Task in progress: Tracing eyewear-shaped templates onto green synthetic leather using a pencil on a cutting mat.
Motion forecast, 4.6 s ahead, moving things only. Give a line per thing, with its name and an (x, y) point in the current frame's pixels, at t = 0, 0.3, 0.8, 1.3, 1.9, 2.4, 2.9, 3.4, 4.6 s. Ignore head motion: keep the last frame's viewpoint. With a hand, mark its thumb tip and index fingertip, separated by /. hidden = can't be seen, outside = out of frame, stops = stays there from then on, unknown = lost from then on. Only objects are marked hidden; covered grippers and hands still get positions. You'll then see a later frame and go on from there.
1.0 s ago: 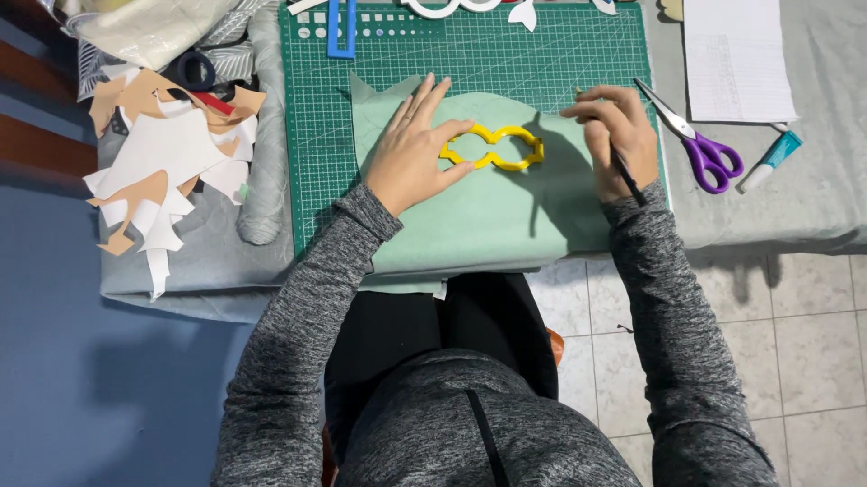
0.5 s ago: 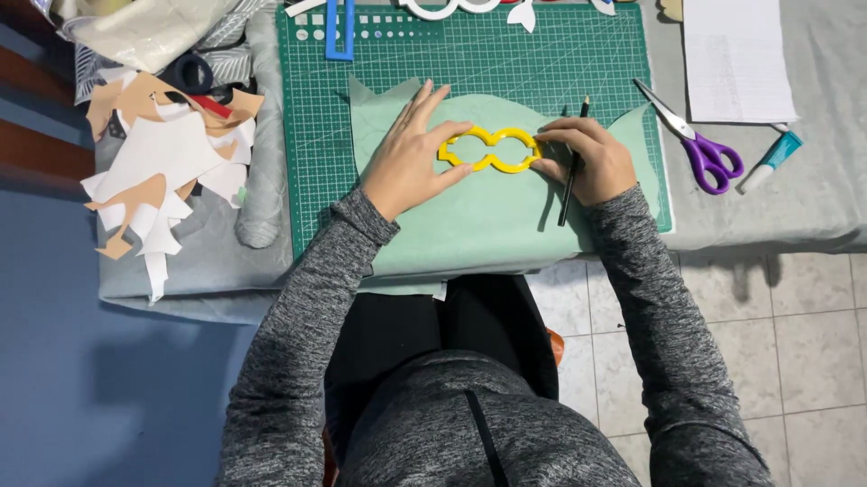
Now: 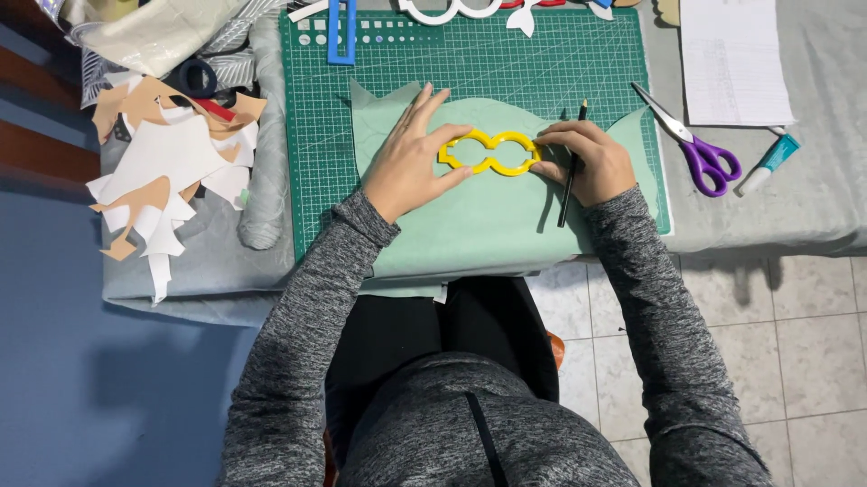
yellow eyewear-shaped template: (489, 153) (489, 153) (485, 155) (468, 153) (468, 153) (477, 150) (486, 151) (486, 152) (476, 155)
black pencil: (573, 164) (572, 165) (539, 136) (519, 134) (517, 133) (530, 127) (545, 98) (550, 98) (528, 120)
right hand: (532, 171)/(543, 142) (532, 168)/(542, 142) (490, 141)/(507, 121) (473, 137)/(493, 133) (470, 138)/(488, 136) (484, 142)/(502, 138) (500, 128)/(518, 119) (501, 122)/(517, 114) (475, 126)/(494, 124)

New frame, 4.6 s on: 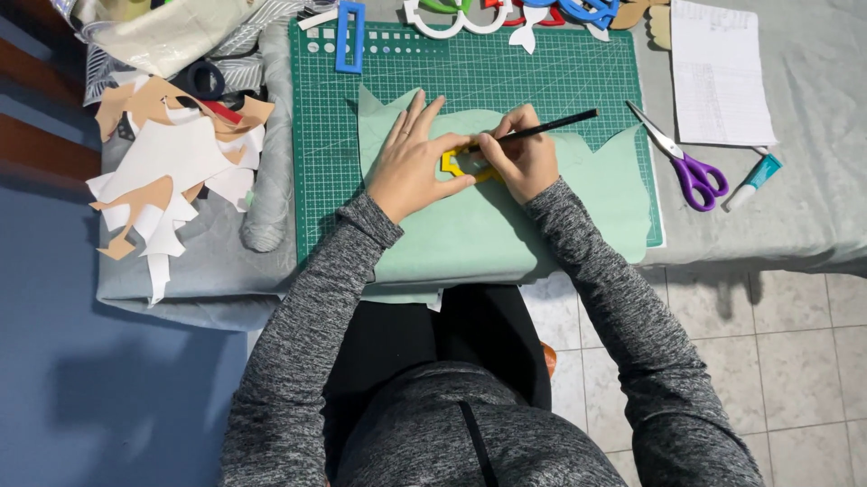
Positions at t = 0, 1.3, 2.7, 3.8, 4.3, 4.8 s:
yellow eyewear-shaped template: (480, 164) (494, 162) (496, 162) (496, 162) (490, 162) (486, 88)
black pencil: (531, 131) (572, 136) (569, 153) (599, 117) (628, 154) (637, 141)
right hand: (480, 136)/(498, 135) (526, 134)/(542, 138) (520, 150)/(538, 151) (548, 137)/(564, 133) (592, 142)/(602, 139) (597, 134)/(611, 131)

